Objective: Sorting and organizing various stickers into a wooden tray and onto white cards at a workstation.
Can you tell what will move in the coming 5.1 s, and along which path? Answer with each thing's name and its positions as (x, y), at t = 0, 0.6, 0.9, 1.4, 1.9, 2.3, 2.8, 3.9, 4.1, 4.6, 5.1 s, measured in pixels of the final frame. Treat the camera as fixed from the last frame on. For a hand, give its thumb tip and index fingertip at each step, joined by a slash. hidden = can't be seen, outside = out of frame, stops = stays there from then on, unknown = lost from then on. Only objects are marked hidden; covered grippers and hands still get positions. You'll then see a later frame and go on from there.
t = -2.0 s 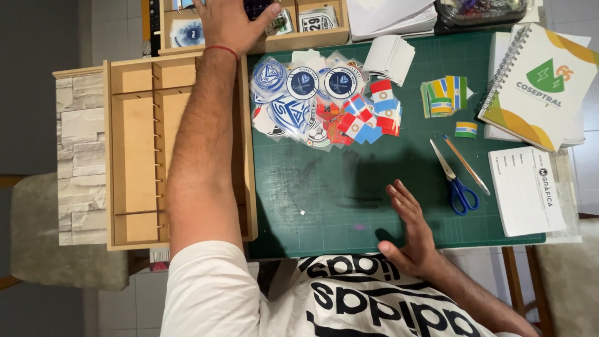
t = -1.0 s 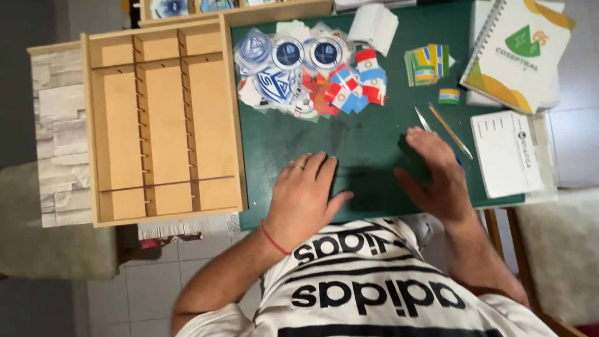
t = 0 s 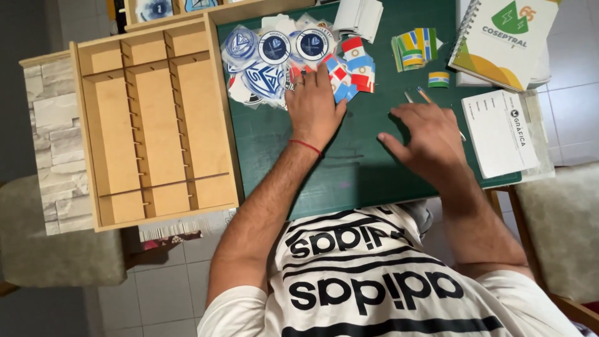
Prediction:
bunch of red-white-blue flag stickers: (341, 81) (346, 80) (341, 83) (349, 123) (354, 128) (414, 78) (421, 75) (363, 109) (364, 109) (364, 107) (353, 115)
red-white-blue flag sticker: hidden hidden hidden hidden hidden hidden hidden (330, 50) (337, 51) (342, 68) (336, 117)
left hand: (343, 103)/(322, 65) (346, 89)/(332, 50) (342, 92)/(340, 70) (350, 130)/(355, 99) (358, 144)/(354, 105) (371, 97)/(364, 55) (374, 70)/(371, 68) (333, 89)/(338, 78) (324, 62)/(331, 58) (332, 73)/(331, 52) (332, 119)/(327, 98)
right hand: (381, 136)/(393, 113) (354, 122)/(356, 93) (355, 120)/(358, 92) (357, 131)/(338, 114) (348, 130)/(339, 128) (415, 78)/(396, 63) (423, 77)/(405, 58) (363, 114)/(348, 100) (362, 113)/(349, 100) (359, 108)/(348, 100) (351, 117)/(341, 106)

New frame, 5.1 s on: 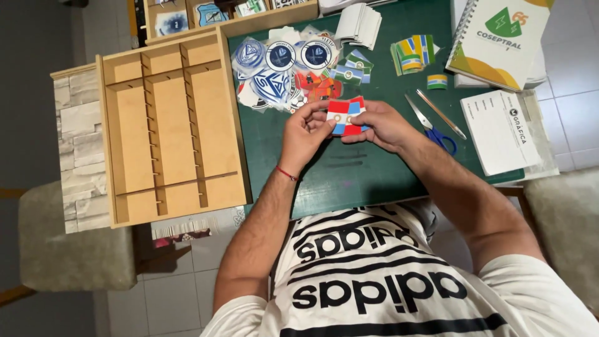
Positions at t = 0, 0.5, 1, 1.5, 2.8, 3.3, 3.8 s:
bunch of red-white-blue flag stickers: (354, 117) (350, 118) (356, 116) (349, 126) (368, 138) (359, 152) (354, 133)
red-white-blue flag sticker: (337, 118) (337, 124) (333, 128) (338, 135) (324, 145) (327, 151) (326, 152)
left hand: (333, 121)/(328, 101) (332, 126)/(329, 109) (325, 127)/(332, 110) (333, 132)/(321, 101) (320, 139)/(316, 126) (325, 144)/(321, 129) (325, 145)/(320, 128)
right hand: (351, 119)/(342, 109) (347, 122)/(337, 113) (353, 120)/(345, 113) (348, 128)/(340, 122) (363, 142)/(355, 127) (353, 157)/(347, 142) (350, 133)/(343, 121)

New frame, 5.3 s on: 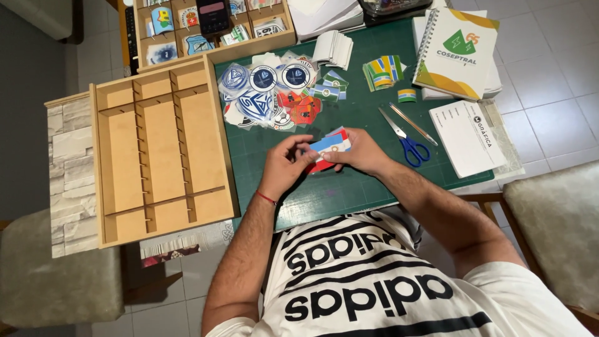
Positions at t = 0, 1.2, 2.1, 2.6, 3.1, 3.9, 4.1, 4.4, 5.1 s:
left hand: (317, 153)/(312, 138) (307, 155)/(305, 145) (308, 152)/(310, 144) (303, 151)/(303, 145) (321, 159)/(321, 144) (326, 166)/(320, 138) (320, 159)/(314, 139) (321, 157)/(317, 142) (318, 154)/(315, 146)
right hand: (324, 158)/(326, 144) (334, 146)/(332, 134) (329, 147)/(328, 139) (336, 149)/(329, 129) (330, 163)/(324, 144) (328, 159)/(322, 155) (332, 145)/(327, 140) (329, 155)/(326, 143) (326, 160)/(325, 141)

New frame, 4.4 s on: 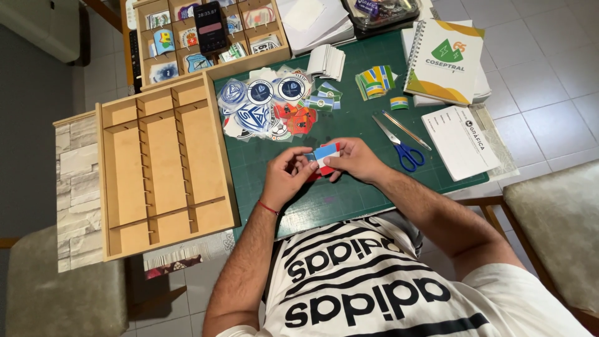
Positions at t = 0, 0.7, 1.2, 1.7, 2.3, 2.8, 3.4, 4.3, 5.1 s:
bunch of red-white-blue flag stickers: (328, 156) (328, 158) (335, 142) (331, 147) (328, 154) (332, 151) (338, 143) (327, 158) (324, 159)
left hand: (316, 164)/(312, 150) (314, 161)/(311, 154) (300, 159)/(299, 150) (301, 162)/(300, 154) (310, 158)/(306, 146) (308, 159)/(306, 146) (304, 163)/(301, 153) (319, 167)/(317, 156) (319, 170)/(308, 163)
right hand: (324, 162)/(321, 151) (322, 167)/(321, 149) (333, 150)/(328, 132) (330, 155)/(326, 135) (323, 167)/(321, 144) (323, 157)/(322, 142) (334, 149)/(330, 132) (328, 168)/(322, 140) (323, 161)/(311, 154)

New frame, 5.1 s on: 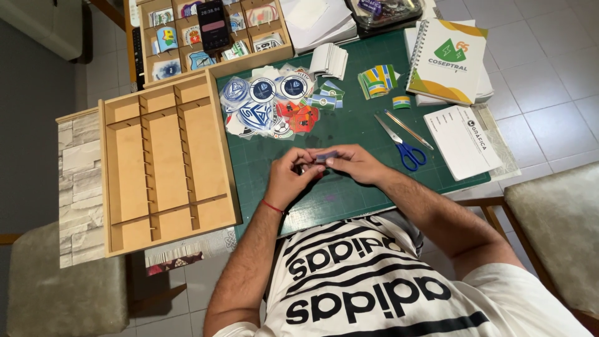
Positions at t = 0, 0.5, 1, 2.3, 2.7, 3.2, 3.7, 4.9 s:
bunch of red-white-blue flag stickers: (327, 157) (329, 153) (338, 140) (339, 138) (338, 140) (334, 144) (331, 149) (336, 147)
left hand: (321, 168)/(311, 161) (322, 163)/(312, 154) (308, 154)/(305, 148) (308, 162)/(303, 151) (310, 159)/(303, 152) (308, 154)/(305, 152) (315, 157)/(313, 153) (324, 172)/(323, 150)
right hand: (326, 159)/(314, 152) (324, 164)/(322, 154) (331, 143)/(327, 135) (332, 145)/(332, 133) (329, 147)/(330, 136) (327, 154)/(328, 142) (325, 161)/(325, 147) (323, 159)/(324, 140)

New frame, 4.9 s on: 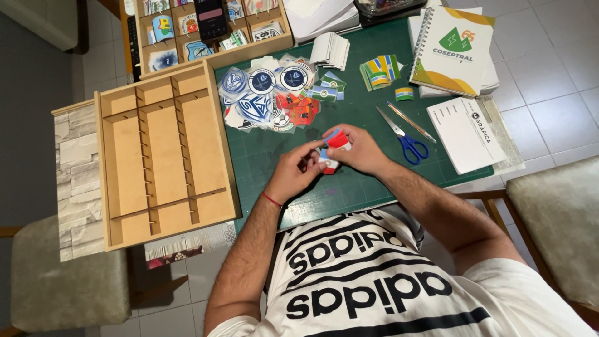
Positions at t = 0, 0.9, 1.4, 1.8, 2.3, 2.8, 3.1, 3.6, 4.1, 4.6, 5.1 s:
left hand: (325, 166)/(324, 144) (309, 149)/(304, 138) (316, 153)/(310, 135) (315, 154)/(311, 151) (316, 156)/(317, 145) (307, 153)/(306, 146) (307, 146)/(308, 143) (311, 151)/(309, 135) (319, 156)/(312, 143) (307, 153)/(308, 144) (307, 151)/(303, 144)
right hand: (324, 153)/(325, 133) (327, 146)/(325, 130) (323, 159)/(319, 138) (328, 153)/(328, 129) (326, 152)/(325, 132) (334, 142)/(328, 126) (328, 150)/(326, 131) (327, 158)/(323, 139) (326, 156)/(325, 132) (338, 135)/(329, 125) (329, 151)/(324, 127)

